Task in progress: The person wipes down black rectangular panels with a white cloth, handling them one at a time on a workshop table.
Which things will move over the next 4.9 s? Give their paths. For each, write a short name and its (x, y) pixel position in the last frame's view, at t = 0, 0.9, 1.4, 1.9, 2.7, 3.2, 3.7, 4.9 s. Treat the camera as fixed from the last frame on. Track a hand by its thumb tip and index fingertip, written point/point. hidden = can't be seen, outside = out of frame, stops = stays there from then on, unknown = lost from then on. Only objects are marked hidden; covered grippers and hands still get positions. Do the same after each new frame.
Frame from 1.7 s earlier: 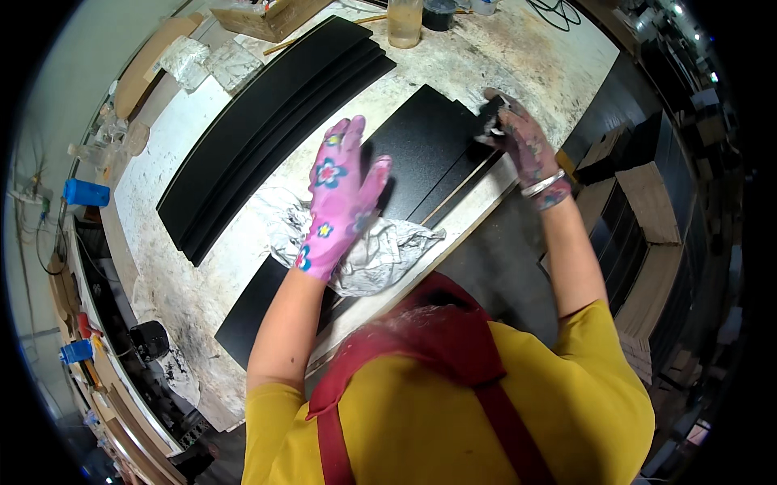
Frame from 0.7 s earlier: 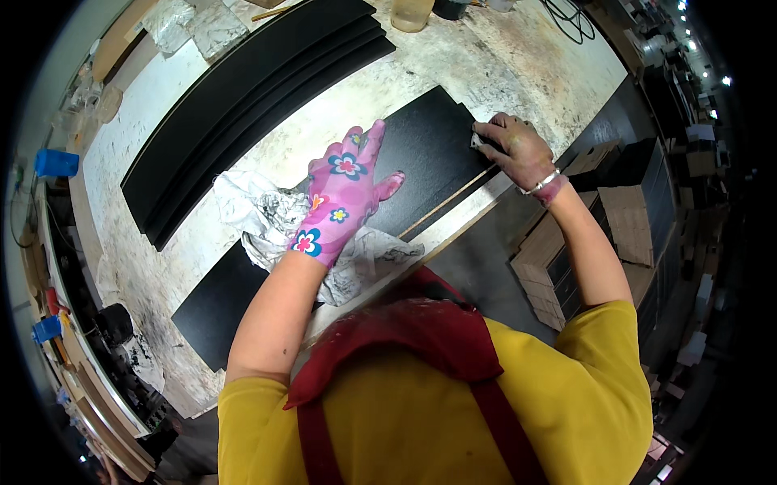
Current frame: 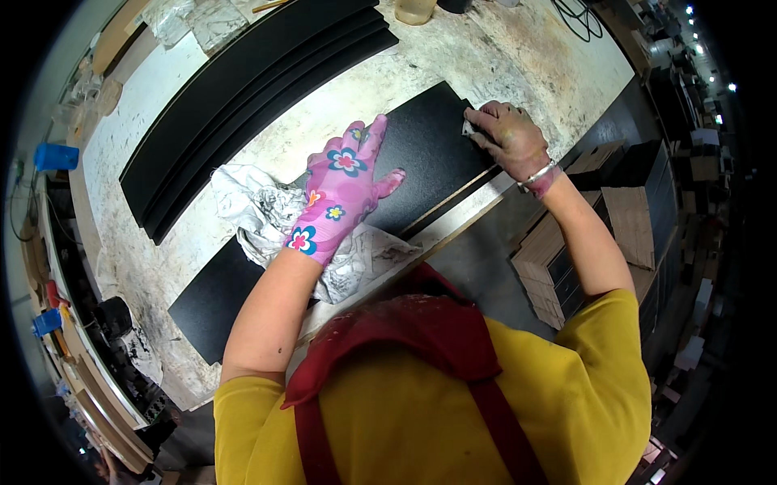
stained white cloth: (297, 234) (297, 234) (297, 234) (297, 234) (355, 247) (334, 264) (309, 246) (524, 128)
small black-stained sponge: (475, 125) (476, 113) (472, 106) (466, 101) (186, 228) (161, 265) (144, 313) (144, 313)
left hand: (400, 177)/(379, 122) (398, 177)/(379, 124) (399, 178)/(381, 123) (399, 178)/(380, 123) (354, 251)/(329, 205) (330, 240)/(325, 222) (280, 235)/(252, 203) (313, 173)/(307, 175)
right hand: (476, 143)/(469, 121) (471, 118)/(472, 107) (472, 115)/(475, 106) (468, 116)/(469, 102) (158, 249)/(160, 238) (158, 295)/(149, 278) (196, 239)/(181, 182) (515, 142)/(512, 120)

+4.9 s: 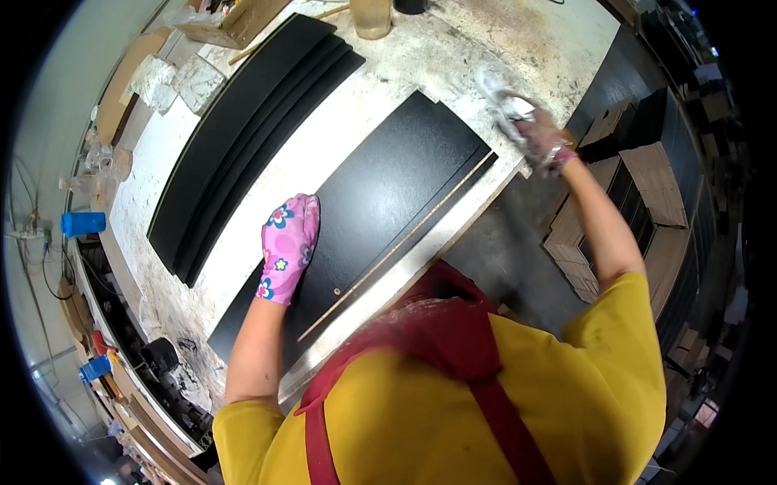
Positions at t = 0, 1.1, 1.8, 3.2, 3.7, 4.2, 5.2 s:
stained white cloth: (512, 112) (553, 117) (429, 118) (474, 126) (454, 106) (475, 119) (505, 81)
left hand: (311, 203)/(309, 205) (322, 193)/(316, 201) (364, 161)/(343, 158) (412, 122)/(395, 106) (412, 122)/(394, 104) (396, 115)/(393, 101) (355, 153)/(335, 147)
right hand: (506, 129)/(499, 106) (554, 110)/(553, 89) (447, 143)/(427, 123) (481, 136)/(463, 119) (437, 100)/(426, 88) (461, 107)/(454, 95) (518, 119)/(508, 73)

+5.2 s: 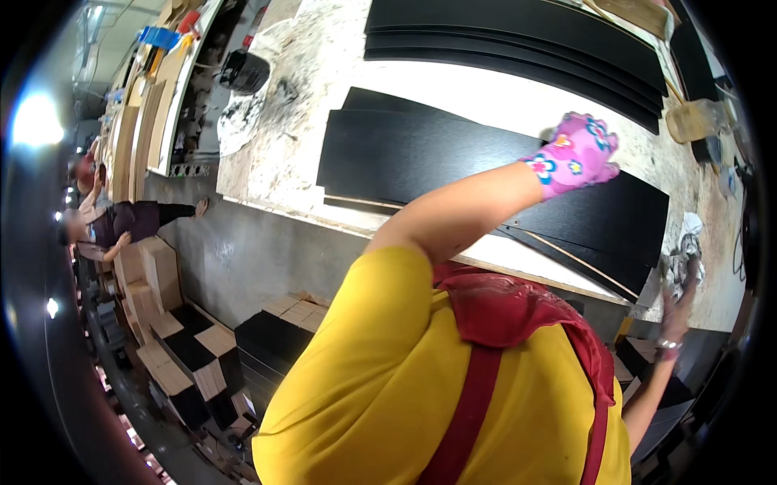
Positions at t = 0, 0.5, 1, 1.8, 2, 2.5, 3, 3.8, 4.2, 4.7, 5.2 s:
small black-stained sponge: (287, 89) (287, 89) (287, 89) (279, 87) (275, 76) (610, 269) (655, 299) (653, 293) (660, 310) (647, 313) (676, 288)
black rectangular panel: (510, 182) (506, 180) (521, 196) (519, 198) (519, 198) (519, 198) (519, 198) (518, 186) (527, 185) (552, 95) outside
left hand: (617, 171)/(605, 147) (584, 187)/(582, 174) (572, 182)/(581, 158) (502, 195)/(510, 155) (485, 186)/(496, 143) (601, 197)/(614, 156) (602, 199)/(611, 165) (489, 232)/(529, 200) (486, 214)/(519, 198) (544, 77)/(530, 62) unknown
right hand: (667, 284)/(694, 258) (626, 294)/(649, 284) (632, 277)/(643, 267) (283, 100)/(289, 82) (284, 87)/(285, 70) (596, 279)/(628, 262) (644, 297)/(662, 294) (657, 298)/(666, 289) (660, 316)/(673, 308) (647, 315)/(657, 307) (675, 302)/(688, 282)

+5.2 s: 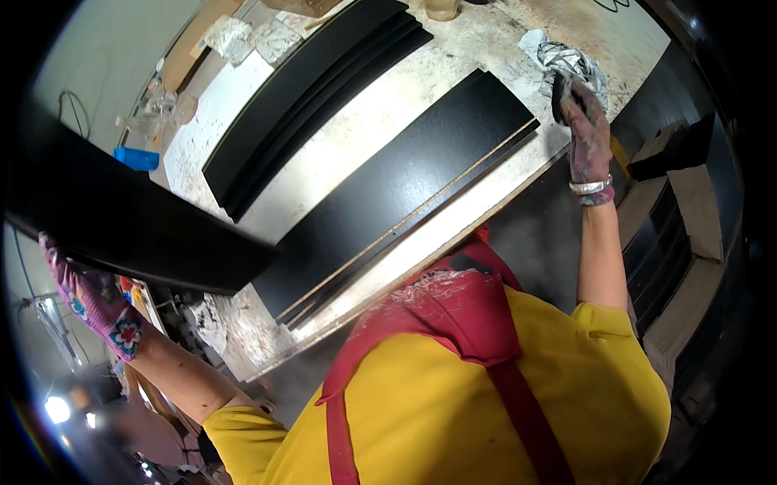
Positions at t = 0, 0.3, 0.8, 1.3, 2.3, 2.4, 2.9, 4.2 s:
small black-stained sponge: (562, 98) (587, 47) (498, 74) (555, 76) (510, 73) (549, 112) (508, 156) (239, 323)
black rectangular panel: (121, 218) (274, 188) (360, 195) (370, 207) (414, 173) (414, 173) (382, 204) (392, 193)
left hand: (58, 253)/(51, 232) (186, 245)/(199, 246) (338, 241)/(346, 246) (240, 272)/(234, 265) (340, 208)/(326, 175) (334, 208)/(321, 178) (317, 231)/(306, 202) (374, 260)/(346, 224)
right hand: (571, 107)/(570, 80) (609, 83)/(596, 37) (515, 80)/(500, 53) (564, 76)/(555, 65) (515, 82)/(507, 69) (553, 124)/(544, 104) (504, 162)/(510, 133) (270, 310)/(256, 311)

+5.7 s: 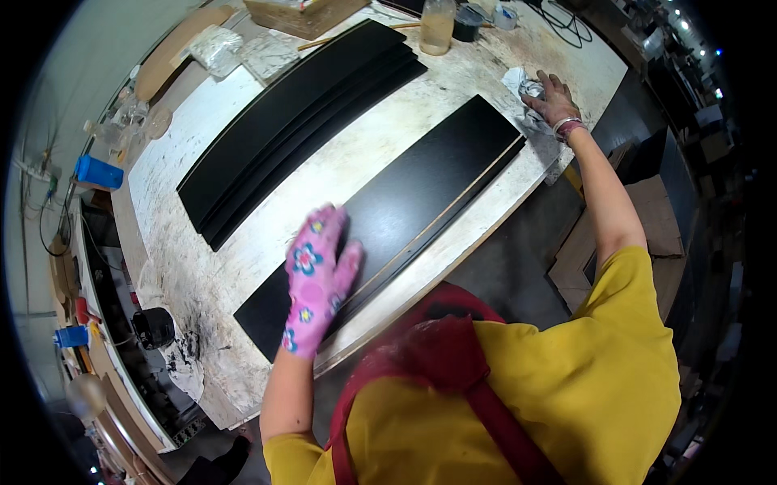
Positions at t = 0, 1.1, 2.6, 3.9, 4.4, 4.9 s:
stained white cloth: (529, 99) (510, 67) (503, 64) (493, 98) (513, 117) (277, 328)
black rectangular panel: (277, 99) (277, 99) (386, 221) stops
left hand: (356, 244)/(339, 211) (234, 191)/(223, 181) (251, 336)/(222, 323) (369, 199)/(353, 170) (239, 296)/(232, 289) (241, 299)/(247, 289)
right hand: (524, 99)/(538, 73) (520, 87)/(523, 73) (517, 124)/(513, 107) (454, 129)/(444, 112) (520, 86)/(510, 63) (281, 325)/(251, 315)

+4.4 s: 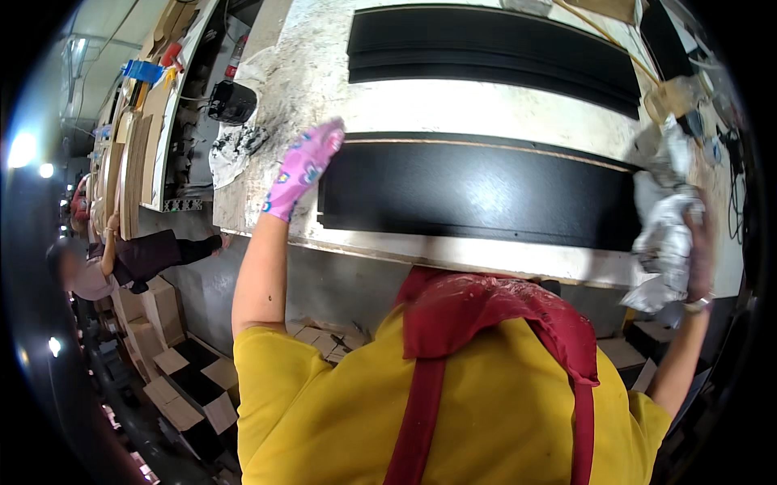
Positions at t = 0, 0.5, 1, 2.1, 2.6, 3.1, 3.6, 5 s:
stained white cloth: (662, 224) (351, 189) (674, 218) (680, 226) (651, 221) (674, 236) (608, 205) (666, 173)
black rectangular panel: (492, 188) (492, 188) (490, 171) (503, 206) (543, 216) (543, 216) (543, 216) (534, 188)
left hand: (340, 136)/(336, 126) (337, 139)/(348, 136) (362, 146)/(352, 110) (329, 238)/(341, 210) (378, 227)/(396, 185) (390, 217)/(396, 168) (380, 206)/(379, 160) (552, 206)/(560, 185)
right hand: (686, 210)/(694, 187) (355, 189)/(338, 160) (691, 217)/(696, 211) (685, 253)/(695, 231) (636, 223)/(653, 196) (680, 232)/(687, 226) (533, 221)/(544, 180) (691, 201)/(685, 187)

